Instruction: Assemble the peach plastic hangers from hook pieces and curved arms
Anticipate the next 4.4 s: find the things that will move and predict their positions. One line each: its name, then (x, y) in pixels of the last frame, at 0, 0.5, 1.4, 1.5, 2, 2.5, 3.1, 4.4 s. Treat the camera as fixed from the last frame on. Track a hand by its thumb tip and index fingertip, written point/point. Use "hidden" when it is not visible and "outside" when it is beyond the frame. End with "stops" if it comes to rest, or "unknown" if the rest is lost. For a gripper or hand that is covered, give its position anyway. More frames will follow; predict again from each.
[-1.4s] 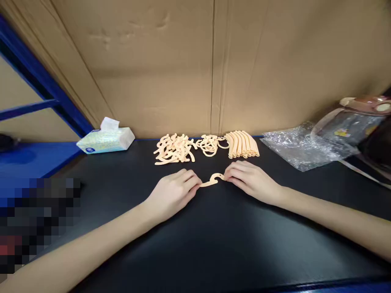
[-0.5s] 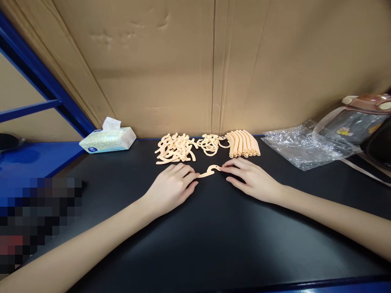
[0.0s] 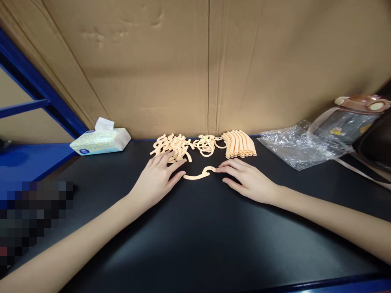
short peach plastic piece with hooked end: hidden hidden hidden hidden hidden hidden (181, 142) (207, 182)
left hand: (184, 171)/(185, 160) (184, 172)/(184, 160) (184, 170)/(178, 151) (184, 170)/(182, 155) (184, 169)/(175, 149) (184, 170)/(180, 157) (187, 169)/(183, 150) (197, 189)/(209, 184)
right hand: (226, 179)/(216, 173) (227, 180)/(217, 174) (227, 179)/(216, 174) (226, 179)/(216, 174) (226, 180)/(217, 174) (226, 179)/(216, 174) (226, 179)/(216, 173) (229, 178)/(222, 180)

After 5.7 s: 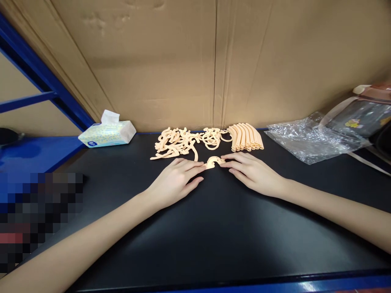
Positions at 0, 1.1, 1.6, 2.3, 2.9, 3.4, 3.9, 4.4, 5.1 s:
peach plastic hanger hook: hidden hidden hidden hidden (211, 147) (207, 145) (214, 132) (214, 153) (211, 185)
left hand: (202, 178)/(209, 171) (201, 175)/(200, 159) (203, 182)/(211, 170) (203, 181)/(210, 170) (203, 182)/(210, 172) (203, 182)/(209, 171) (203, 182)/(209, 170) (204, 181)/(208, 169) (199, 179)/(198, 180)
right hand: (233, 170)/(219, 167) (232, 171)/(220, 166) (245, 148)/(238, 142) (251, 140)/(252, 130) (234, 146)/(228, 143) (215, 141)/(217, 145) (218, 129)/(218, 135) (219, 154)/(214, 155) (208, 185)/(203, 171)

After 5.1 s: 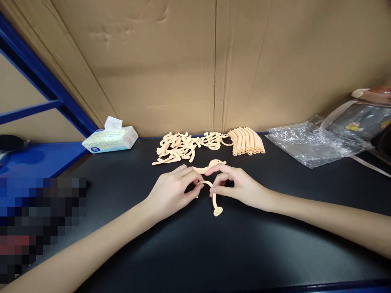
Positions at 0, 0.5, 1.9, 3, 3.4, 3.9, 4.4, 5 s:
peach plastic hanger hook: (213, 190) (208, 179) (203, 198) stops
long curved peach hanger arm: hidden hidden hidden (258, 140) (261, 125) (225, 179) (228, 181) (228, 181)
long curved peach hanger arm: hidden hidden hidden (261, 139) (264, 122) (224, 173) (227, 176) (225, 177)
left hand: (202, 184)/(200, 185) (195, 177)/(196, 176) (201, 191)/(190, 197) (188, 162)/(192, 180) (188, 163)/(192, 181) (184, 162)/(189, 179) stops
right hand: (211, 191)/(205, 176) (211, 195)/(211, 195) (224, 166)/(212, 162) (252, 136)/(258, 127) (262, 123)/(260, 115) (236, 180)/(211, 165) (237, 181)/(230, 179) (236, 182)/(232, 180)

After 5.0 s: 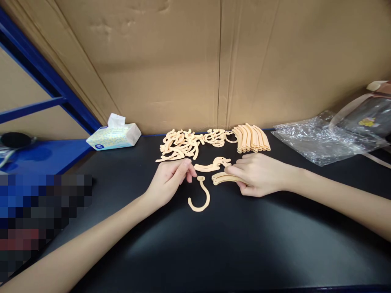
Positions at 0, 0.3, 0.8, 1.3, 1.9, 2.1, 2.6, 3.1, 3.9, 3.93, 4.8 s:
peach plastic hanger hook: (207, 196) (207, 196) (207, 196) (207, 196) (208, 196) (210, 198) (211, 198) (210, 198) (222, 190) (223, 190) (241, 146)
long curved peach hanger arm: (233, 179) (232, 180) (241, 180) stops
long curved peach hanger arm: (230, 174) (230, 175) (239, 175) stops
left hand: (190, 162)/(195, 178) (191, 162)/(195, 179) (196, 168)/(195, 182) (198, 177)/(198, 179) (201, 180)/(200, 179) (201, 182)/(200, 181) (201, 185)/(206, 177) (200, 183)/(201, 181) (208, 188)/(207, 189) (209, 189)/(207, 189) (213, 192)/(217, 190)
right hand: (241, 179)/(237, 178) (237, 177)/(238, 179) (226, 216)/(216, 212) (224, 209)/(209, 206) (223, 211)/(206, 203) (223, 211)/(206, 203) (223, 209)/(208, 204) (222, 207)/(208, 203) (224, 197)/(211, 189) (225, 196)/(212, 190) (237, 144)/(239, 159)

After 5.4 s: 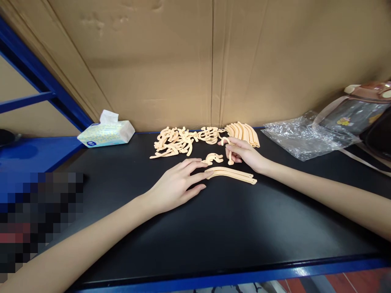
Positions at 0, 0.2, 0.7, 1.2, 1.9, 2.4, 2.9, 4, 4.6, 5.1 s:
peach plastic hanger hook: (228, 146) (228, 145) (228, 146) (227, 147) (227, 148) (229, 147) (231, 149) (232, 152) (227, 156) (224, 165)
long curved peach hanger arm: (231, 174) (228, 177) (208, 203) (181, 200) (187, 186) (190, 184) (191, 183) (203, 173) stops
left hand: (203, 185)/(215, 174) (204, 185)/(208, 181) (197, 177)/(206, 180) (199, 177)/(193, 176) (195, 183)/(189, 185) (198, 184)/(193, 182) (202, 184)/(194, 180) (216, 172)/(213, 168) (212, 172)/(213, 168) (210, 172)/(213, 166)
right hand: (225, 146)/(222, 146) (224, 147)/(221, 147) (224, 148)/(221, 148) (223, 149)/(221, 149) (222, 151)/(218, 149) (223, 148)/(220, 148) (225, 147)/(224, 147) (220, 147)/(223, 152) (219, 151)/(217, 153) (221, 158)/(212, 151)

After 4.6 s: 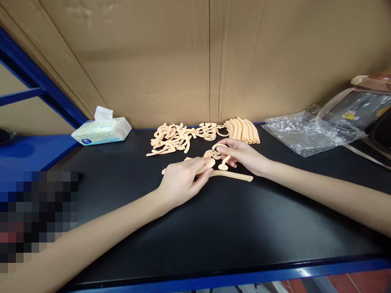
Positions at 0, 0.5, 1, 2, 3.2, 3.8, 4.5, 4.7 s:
peach plastic hanger hook: (225, 153) (221, 162) (221, 153) (221, 145) stops
right hand: (216, 148)/(214, 150) (219, 155)/(209, 147) (218, 151)/(211, 149) (217, 149)/(221, 159) (218, 153)/(223, 161) (218, 156)/(219, 160) (217, 156)/(221, 156) (217, 156)/(222, 154)

